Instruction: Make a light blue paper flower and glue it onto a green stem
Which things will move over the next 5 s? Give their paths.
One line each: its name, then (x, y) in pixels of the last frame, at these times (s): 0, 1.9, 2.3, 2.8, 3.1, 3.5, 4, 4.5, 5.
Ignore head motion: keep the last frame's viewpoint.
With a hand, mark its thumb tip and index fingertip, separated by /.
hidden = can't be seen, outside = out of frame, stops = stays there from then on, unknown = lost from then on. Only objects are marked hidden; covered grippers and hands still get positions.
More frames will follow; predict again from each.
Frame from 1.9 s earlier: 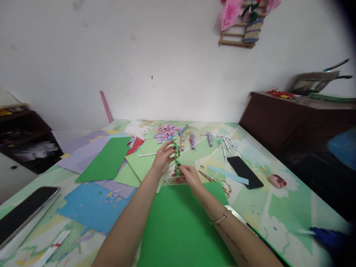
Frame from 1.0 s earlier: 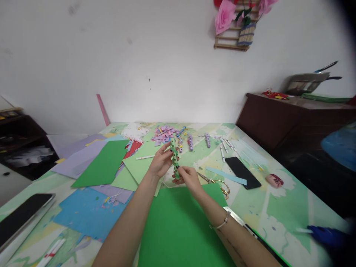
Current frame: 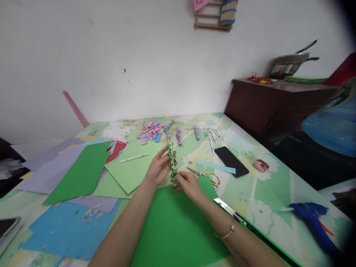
green dotted paper stem with spiral strip: (172, 164) (180, 203) (182, 205) stops
blue hot glue gun: (311, 216) (230, 210) (224, 207) (223, 207) (223, 208) (224, 210) (229, 218) (268, 202) (270, 204)
left hand: (171, 155)/(170, 146) (181, 188)/(183, 176) (183, 190)/(185, 183) (183, 190)/(185, 182) (182, 192)/(183, 184) (183, 192)/(183, 185) (183, 192)/(184, 183) (182, 191)/(184, 179) (185, 193)/(184, 183)
right hand: (175, 173)/(173, 180) (217, 218)/(215, 216) (214, 216)/(216, 218) (213, 215)/(217, 220) (214, 217)/(217, 218) (214, 220)/(217, 219) (219, 225)/(218, 214) (257, 208)/(265, 207) unknown

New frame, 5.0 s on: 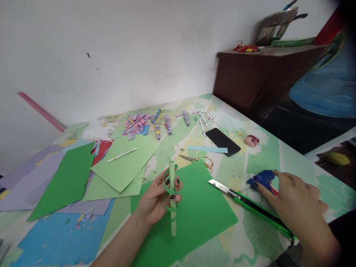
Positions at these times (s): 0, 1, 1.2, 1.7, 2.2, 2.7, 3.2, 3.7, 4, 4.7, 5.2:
green dotted paper stem with spiral strip: (172, 198) (175, 200) (175, 200) (175, 200) (176, 199) (177, 199) (178, 194) (178, 191) (171, 186) (172, 188) (175, 188)
blue hot glue gun: (261, 179) (266, 187) stops
left hand: (173, 184)/(172, 173) (175, 184)/(176, 173) (175, 184)/(176, 172) (176, 186)/(176, 173) (175, 185)/(176, 172) (176, 184)/(175, 171) (178, 180)/(175, 167) (178, 178)/(175, 167) (174, 174)/(171, 163) stops

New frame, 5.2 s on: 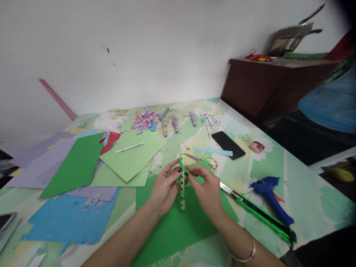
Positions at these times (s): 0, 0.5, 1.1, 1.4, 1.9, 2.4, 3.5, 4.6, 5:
green dotted paper stem with spiral strip: (182, 182) (182, 182) (185, 180) (187, 178) (187, 179) (184, 175) stops
blue hot glue gun: (269, 192) (269, 192) (269, 192) (269, 192) (269, 192) (267, 190) (289, 188) (213, 198) (214, 199)
left hand: (183, 170)/(179, 159) (184, 171)/(180, 159) (187, 173)/(187, 163) (189, 174)/(186, 167) (192, 175)/(191, 173) (186, 171)/(187, 169) stops
right hand: (189, 173)/(187, 171) (185, 177)/(190, 171) (189, 176)/(196, 169) (192, 175)/(199, 168) (193, 172)/(200, 168) (260, 186)/(270, 182) (285, 205)/(266, 198) (213, 214)/(213, 215) (212, 215)/(215, 218)

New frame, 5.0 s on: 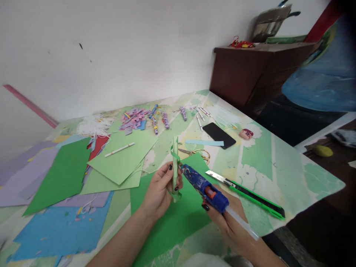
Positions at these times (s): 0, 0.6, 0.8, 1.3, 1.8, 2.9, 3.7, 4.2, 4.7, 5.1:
blue hot glue gun: (205, 189) (205, 189) (204, 190) (210, 192) (240, 199) (259, 174) stops
right hand: (204, 205)/(208, 208) (203, 206)/(208, 209) (203, 206)/(207, 208) (212, 204)/(206, 202) (223, 205)/(220, 190) (196, 179)/(182, 167) (195, 173)/(185, 167) stops

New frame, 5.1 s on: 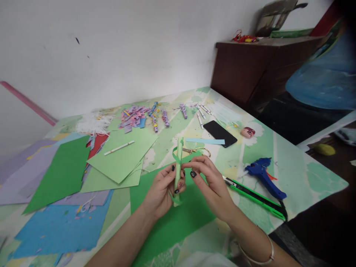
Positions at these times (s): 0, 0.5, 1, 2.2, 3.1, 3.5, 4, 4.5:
green dotted paper stem with spiral strip: (178, 170) (179, 170) (175, 164) (170, 164) (186, 155) (187, 154) (188, 153) (192, 153)
left hand: (180, 168)/(182, 169) (179, 169)/(182, 167) (176, 166)/(174, 161) (171, 165)/(167, 160) (182, 169)/(182, 164) (183, 173)/(184, 170) (186, 174)/(185, 174) (190, 179)/(184, 173)
right hand: (195, 173)/(184, 167) (197, 171)/(187, 166) (179, 180)/(178, 168) (180, 182)/(178, 178) (187, 175)/(190, 168) (188, 174)/(190, 166) (189, 173)/(191, 164) (191, 172)/(193, 164)

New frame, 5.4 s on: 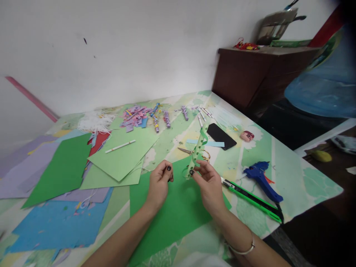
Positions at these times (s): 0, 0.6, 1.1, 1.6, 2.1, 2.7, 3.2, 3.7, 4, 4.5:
green dotted paper stem with spiral strip: (196, 152) (195, 153) (193, 154) (192, 153) (192, 153) (190, 153) (191, 153) (190, 153) (190, 153) (180, 149)
left hand: (173, 165)/(173, 175) (187, 177)/(186, 169) (189, 178)/(186, 174) (187, 177)/(185, 173) (189, 177)/(184, 173) (189, 178)/(185, 173) (189, 178)/(185, 175) (190, 179)/(185, 173) (190, 179)/(185, 174) (186, 174)/(180, 170)
right hand: (193, 171)/(195, 163) (190, 173)/(193, 165) (189, 174)/(192, 166) (188, 172)/(189, 167) (194, 171)/(189, 176) (193, 172)/(191, 182) (193, 172)/(190, 167) (195, 173)/(189, 173) (194, 172)/(187, 173) (244, 167)/(243, 159)

